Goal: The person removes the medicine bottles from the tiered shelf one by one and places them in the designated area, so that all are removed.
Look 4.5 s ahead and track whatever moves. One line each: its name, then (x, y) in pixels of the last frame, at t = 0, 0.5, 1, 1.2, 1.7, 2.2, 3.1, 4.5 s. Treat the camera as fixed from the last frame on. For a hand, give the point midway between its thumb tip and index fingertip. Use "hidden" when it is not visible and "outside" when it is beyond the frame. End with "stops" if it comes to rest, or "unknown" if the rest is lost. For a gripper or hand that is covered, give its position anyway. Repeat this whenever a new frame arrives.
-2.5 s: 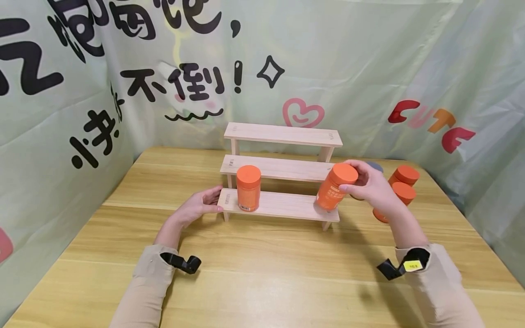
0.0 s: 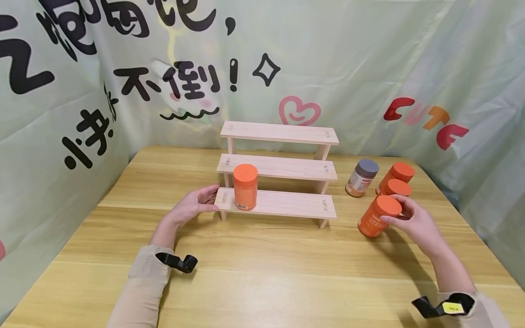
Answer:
right hand: (392, 208) (393, 206) (394, 188) (390, 180) (357, 163) (315, 161) (262, 171) (249, 180)

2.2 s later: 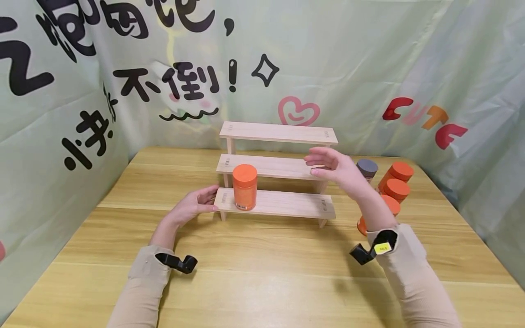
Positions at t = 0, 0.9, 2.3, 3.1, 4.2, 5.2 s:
orange medicine bottle: (244, 188) (244, 188) (245, 189) (264, 184) (339, 164) (415, 171)
right hand: (314, 161) (261, 171) (248, 180) (266, 175) (349, 151) (433, 160)

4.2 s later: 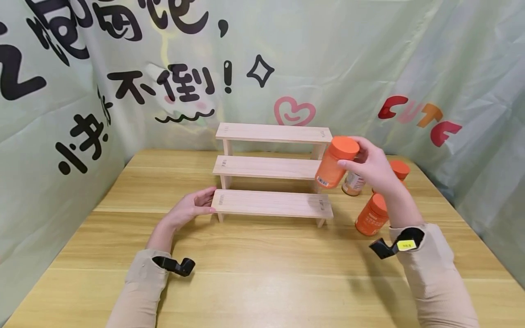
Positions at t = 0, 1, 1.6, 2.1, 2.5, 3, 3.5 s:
orange medicine bottle: (336, 163) (410, 169) (439, 191) (431, 209) (423, 217) stops
right hand: (345, 150) (428, 158) (456, 183) (444, 202) (437, 209) (437, 206) (443, 186)

